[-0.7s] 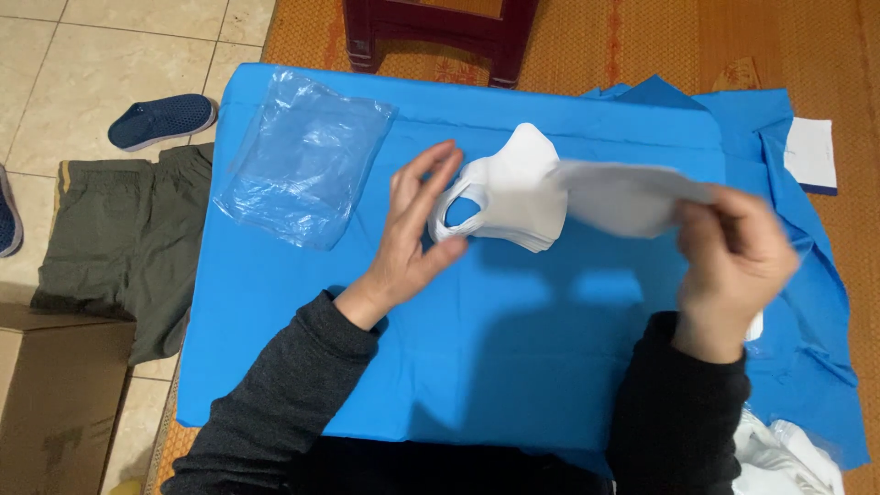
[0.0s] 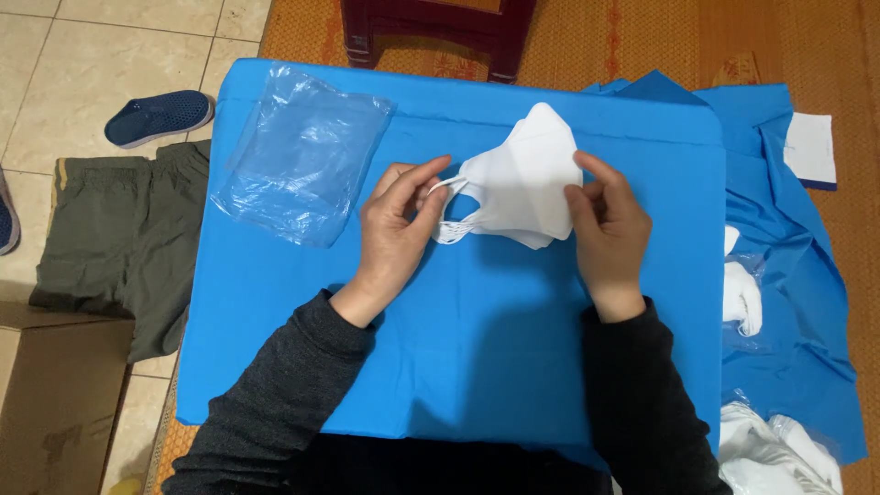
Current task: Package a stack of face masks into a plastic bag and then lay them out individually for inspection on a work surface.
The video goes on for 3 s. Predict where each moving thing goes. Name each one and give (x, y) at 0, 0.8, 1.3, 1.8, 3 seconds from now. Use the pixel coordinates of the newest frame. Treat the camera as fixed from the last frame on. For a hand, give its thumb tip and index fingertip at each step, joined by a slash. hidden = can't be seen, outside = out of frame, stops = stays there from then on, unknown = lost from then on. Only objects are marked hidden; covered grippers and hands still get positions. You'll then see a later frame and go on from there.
stack of white face masks: (512, 206) (512, 206) (525, 195) (524, 200) (486, 226)
left hand: (442, 191)/(443, 157) (458, 201)/(446, 157) (517, 174)/(480, 138) (524, 181)/(489, 158) (495, 238)/(477, 190)
right hand: (577, 185)/(580, 155) (557, 191)/(562, 165) (547, 206)/(578, 165) (545, 207)/(578, 167) (500, 241)/(521, 173)

